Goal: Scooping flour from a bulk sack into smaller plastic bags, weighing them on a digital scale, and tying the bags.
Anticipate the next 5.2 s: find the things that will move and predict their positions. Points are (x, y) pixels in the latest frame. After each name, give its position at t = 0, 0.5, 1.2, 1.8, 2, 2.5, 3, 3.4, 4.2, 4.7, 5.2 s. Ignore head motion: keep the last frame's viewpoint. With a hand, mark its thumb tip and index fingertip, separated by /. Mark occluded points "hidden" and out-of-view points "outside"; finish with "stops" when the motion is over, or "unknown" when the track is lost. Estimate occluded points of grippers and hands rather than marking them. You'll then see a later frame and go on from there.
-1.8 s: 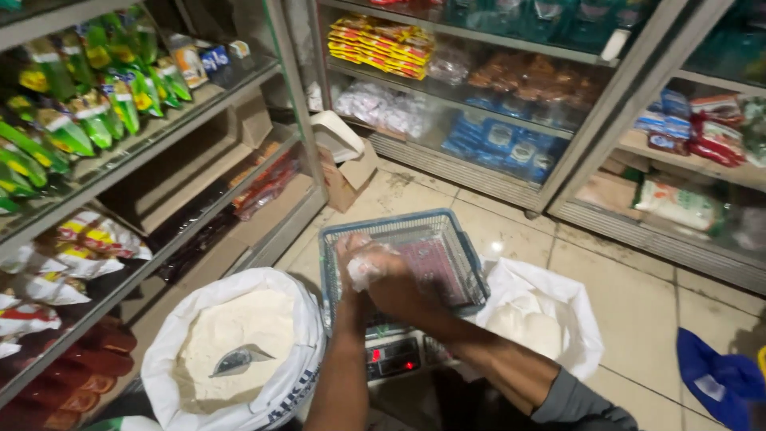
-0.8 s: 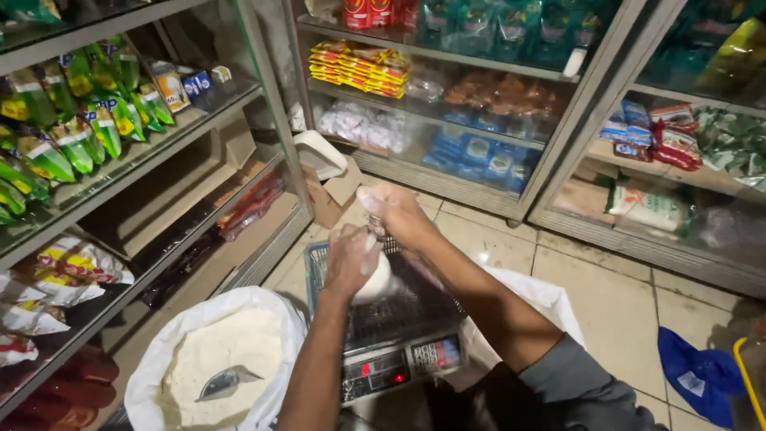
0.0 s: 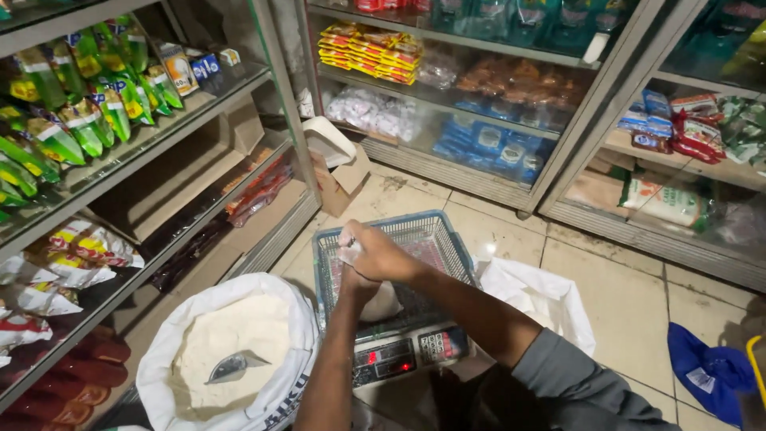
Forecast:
small clear plastic bag of flour: (379, 299) (382, 302) (384, 308) (385, 310) (382, 306) (376, 250) (356, 297) (372, 263) (367, 260) (360, 269) (361, 282)
left hand: (391, 258)/(381, 260) (396, 270)/(374, 271) (394, 277)/(383, 263) (386, 287)/(381, 278) (383, 285)/(377, 275) (379, 232)/(381, 224) (352, 226)/(354, 235) (350, 227)/(355, 217) (352, 240)/(352, 227) (353, 244)/(342, 238) (352, 262)/(347, 256)
right hand: (341, 255)/(344, 244) (361, 267)/(369, 256) (355, 265)/(364, 277) (384, 271)/(385, 271) (386, 273)/(385, 276) (411, 258)/(410, 256) (370, 231)/(364, 235) (356, 236)/(359, 240) (362, 246)/(379, 225) (358, 246)/(361, 236) (360, 266)/(364, 263)

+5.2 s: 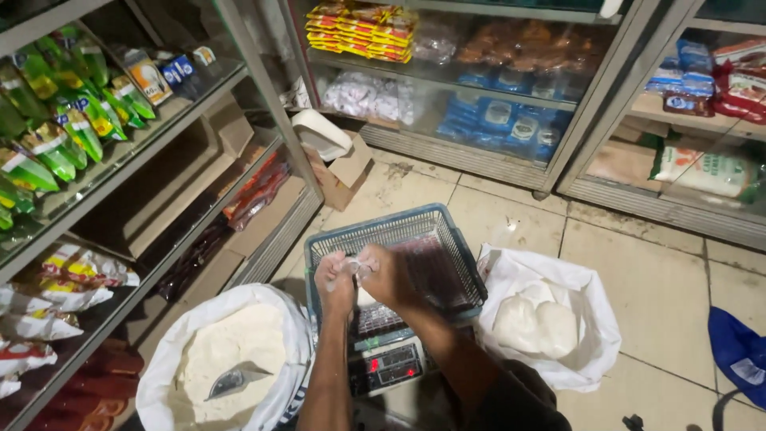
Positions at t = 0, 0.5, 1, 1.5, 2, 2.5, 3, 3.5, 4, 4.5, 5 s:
small clear plastic bag of flour: (360, 283) (366, 290) (368, 290) (369, 290) (372, 291) (372, 295) (377, 292) (379, 289) (404, 225) (362, 282) (361, 296)
left hand: (350, 262)/(345, 256) (358, 268)/(358, 266) (362, 267)/(351, 257) (370, 269)/(370, 265) (368, 275)/(365, 270) (370, 271)/(365, 262) (377, 280)/(367, 258) (378, 282)/(378, 280) (366, 227)/(374, 226) (324, 231)/(327, 238) (350, 260)/(355, 258)
right hand: (358, 267)/(362, 263) (366, 267)/(369, 270) (361, 267)/(366, 256) (363, 270)/(368, 259) (369, 268)/(373, 259) (371, 268)/(372, 264) (357, 279)/(360, 263) (398, 266)/(400, 267) (358, 269)/(354, 264) (353, 220)/(354, 229) (351, 268)/(358, 268)

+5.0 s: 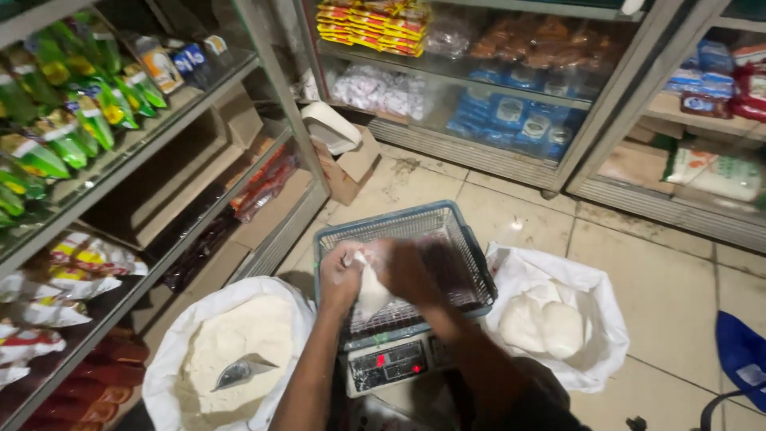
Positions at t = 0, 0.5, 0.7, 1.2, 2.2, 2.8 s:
left hand: (360, 254)/(365, 251) (356, 266)/(364, 258) (360, 265)/(362, 250) (369, 260)/(368, 260) (381, 266)/(382, 269) (379, 266)/(364, 250)
right hand: (361, 261)/(369, 262) (366, 269)/(372, 250) (371, 270)/(378, 256) (370, 274)/(371, 271) (370, 277)/(370, 265) (376, 256)/(378, 255)

